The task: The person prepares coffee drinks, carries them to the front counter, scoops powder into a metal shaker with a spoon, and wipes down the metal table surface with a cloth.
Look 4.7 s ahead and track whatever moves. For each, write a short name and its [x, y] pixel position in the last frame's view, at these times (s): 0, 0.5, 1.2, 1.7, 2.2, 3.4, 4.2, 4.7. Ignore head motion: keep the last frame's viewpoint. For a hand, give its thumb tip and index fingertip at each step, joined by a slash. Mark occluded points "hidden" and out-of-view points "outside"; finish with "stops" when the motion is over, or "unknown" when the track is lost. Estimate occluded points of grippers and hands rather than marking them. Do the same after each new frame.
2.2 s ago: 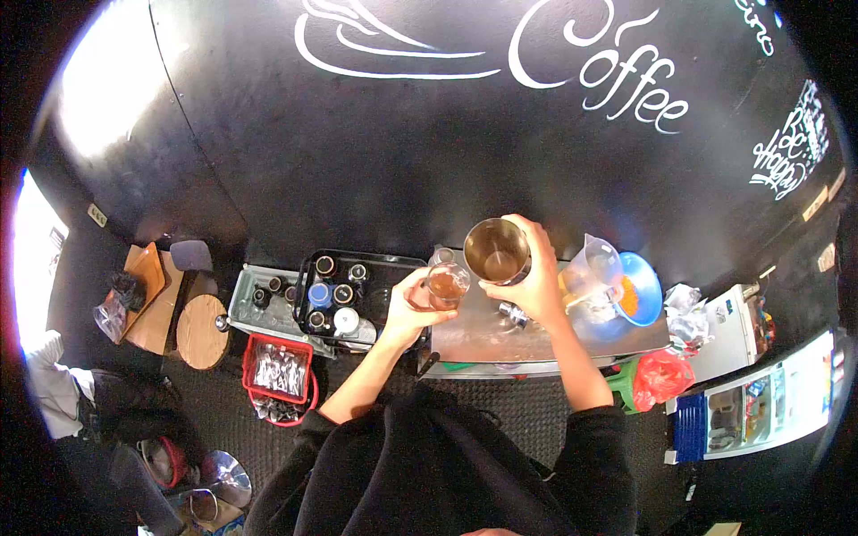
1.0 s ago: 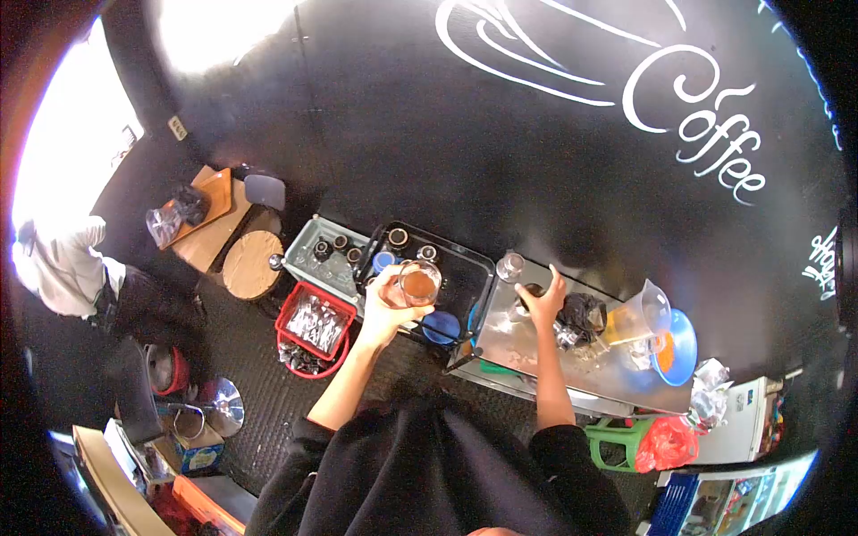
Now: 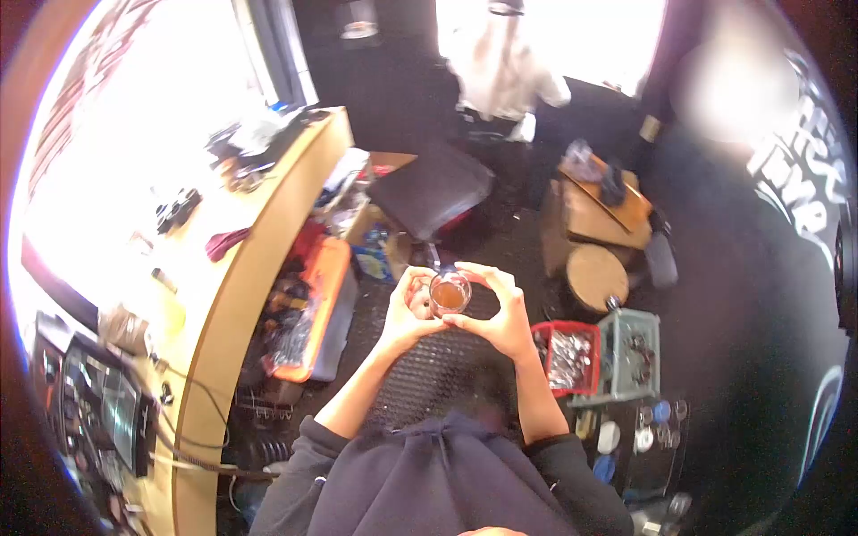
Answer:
small clear drinking glass: [449, 293] [288, 235] [203, 213] [180, 228] [166, 228] [157, 216] hidden hidden
left hand: [454, 321]/[436, 277] [310, 256]/[277, 235] [207, 243]/[199, 242] [199, 261]/[191, 256] [205, 264]/[194, 258] [205, 263]/[194, 255] [362, 304]/[373, 296] [456, 392]/[459, 387]
right hand: [448, 321]/[462, 267] [301, 256]/[288, 225] [209, 225]/[204, 210] [184, 238]/[183, 223] [170, 233]/[168, 221] [181, 225]/[176, 212] [380, 336]/[393, 330] [449, 492]/[447, 500]

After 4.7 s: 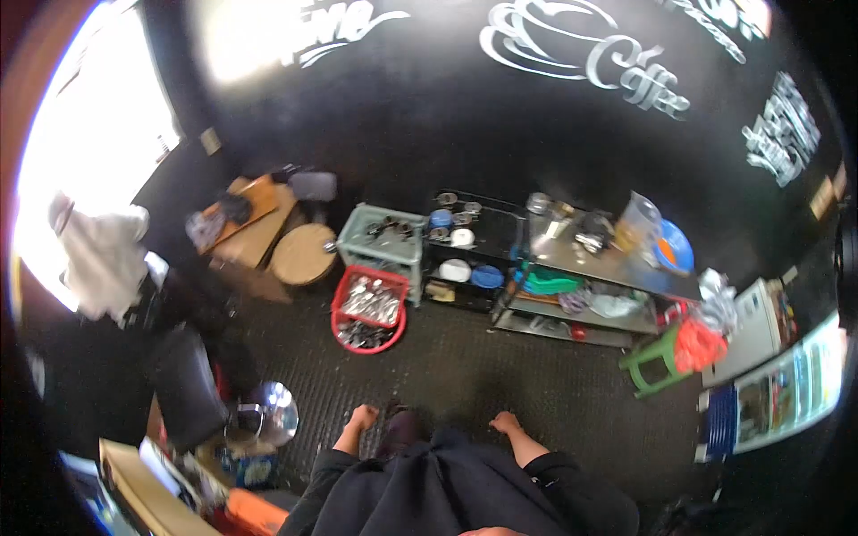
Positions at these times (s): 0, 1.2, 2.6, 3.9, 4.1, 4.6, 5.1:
steel shaker cup: [560, 218] [560, 218] [608, 198] [582, 191] stops
steel shaker lid: [587, 243] [587, 243] [625, 184] [587, 181] stops
left hand: [379, 414]/[375, 410] [557, 238]/[550, 226] [623, 206]/[609, 186] [569, 235]/[550, 223] [551, 252]/[539, 245] [562, 240]/[557, 236] [599, 224]/[595, 213]
right hand: [487, 421]/[496, 422] [605, 325]/[608, 327] [619, 192]/[630, 181] [581, 192]/[590, 174] [573, 194]/[583, 175] [598, 199]/[603, 193] [613, 252]/[614, 248]

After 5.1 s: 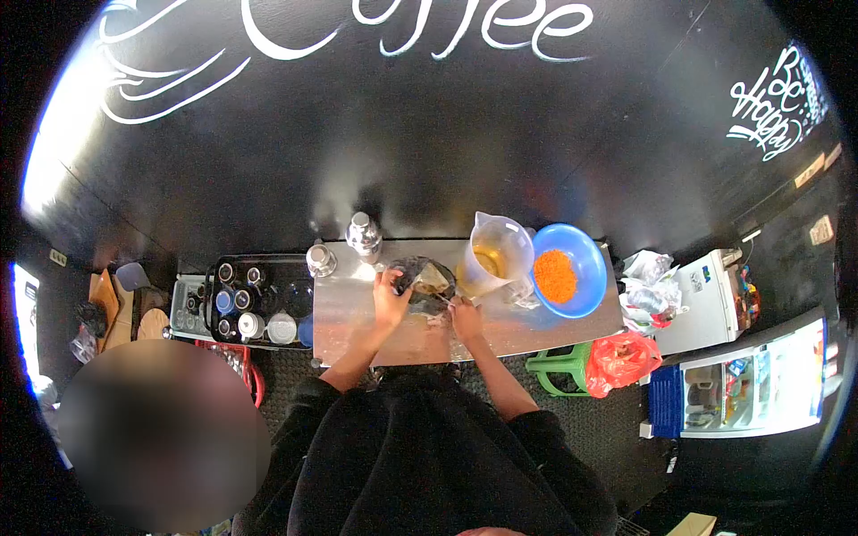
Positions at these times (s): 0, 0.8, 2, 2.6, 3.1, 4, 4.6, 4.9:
black plastic bag of powder: [425, 284] [423, 282] [413, 297] [410, 295] [419, 306] [410, 309] [421, 314] [424, 301]
long metal spoon: [440, 295] [452, 293] [441, 253] [443, 236] [412, 256] [424, 252] [423, 254] [431, 256]
left hand: [410, 288]/[400, 270] [389, 273]/[386, 265] [389, 275]/[383, 278] [386, 281]/[377, 280] [429, 293]/[425, 278] [417, 296]/[413, 292] [418, 304]/[424, 297] [416, 301]/[421, 294]
right hand: [452, 310]/[456, 300] [468, 311]/[468, 305] [454, 273]/[455, 275] [453, 265]/[452, 272] [432, 278]/[430, 282] [410, 301]/[431, 285] [426, 290]/[432, 279] [428, 290]/[439, 281]

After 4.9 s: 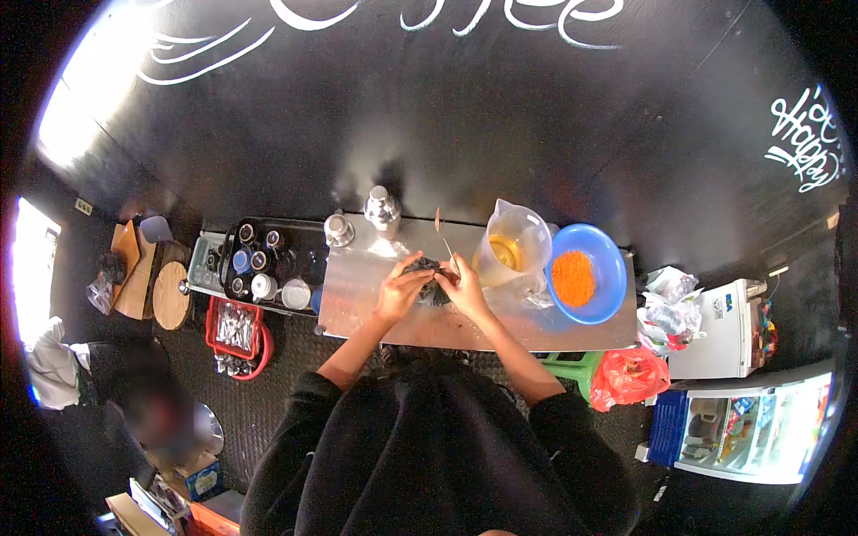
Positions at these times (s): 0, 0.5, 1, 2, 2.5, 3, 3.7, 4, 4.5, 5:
black plastic bag of powder: [432, 283] [433, 278] [435, 277] [431, 234] stops
long metal spoon: [444, 237] [447, 210] [468, 221] [457, 260] [433, 232] stops
left hand: [423, 281]/[429, 274] [422, 284]/[424, 283] [417, 309]/[422, 299] [416, 258]/[421, 238] [392, 278]/[392, 268] [378, 300]/[380, 292] [350, 413]/[346, 407] [331, 470]/[330, 473] [327, 523]/[333, 525] outside/[296, 534]
right hand: [437, 272]/[449, 264] [432, 245]/[450, 247] [450, 244]/[467, 253] [464, 281]/[462, 289] [438, 241]/[439, 252] [434, 270]/[453, 263] [421, 393]/[428, 385] [448, 424]/[456, 420] [322, 433]/[326, 427] [245, 469]/[245, 462]

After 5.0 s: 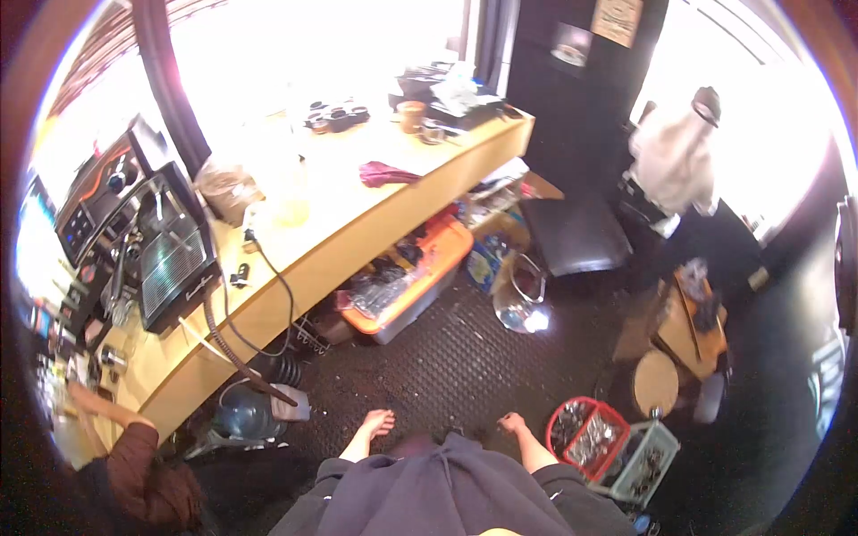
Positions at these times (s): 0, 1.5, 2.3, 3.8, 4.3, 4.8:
maroon cloth: [385, 174] [441, 159] [547, 483] outside outside outside
left hand: [390, 410]/[394, 414] [429, 157]/[442, 161] [568, 466]/[568, 487] outside outside outside
right hand: [494, 421]/[499, 423] [432, 162]/[432, 163] [548, 492]/[554, 494] unknown

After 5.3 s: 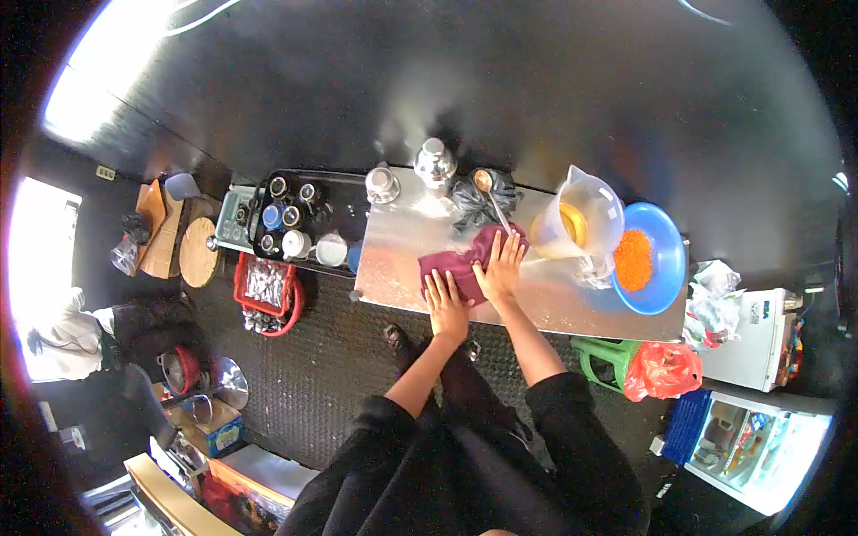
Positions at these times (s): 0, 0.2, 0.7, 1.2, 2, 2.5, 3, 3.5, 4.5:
maroon cloth: [469, 268] [458, 268] [431, 264] [420, 258] [404, 256] [398, 257] [395, 268] [401, 274] [486, 302]
left hand: [474, 300]/[446, 271] [467, 298]/[438, 270] [451, 295]/[423, 268] [413, 295]/[406, 269] [358, 308]/[347, 285] [359, 297]/[360, 285] [386, 268]/[385, 243] [392, 283]/[391, 259] [362, 288]/[357, 268]
right hand: [474, 260]/[503, 229] [462, 263]/[485, 228] [433, 256]/[453, 219] [411, 243]/[427, 203] [386, 246]/[395, 212] [374, 265]/[375, 229] [406, 280]/[425, 258] [418, 288]/[423, 265] [476, 320]/[468, 297]

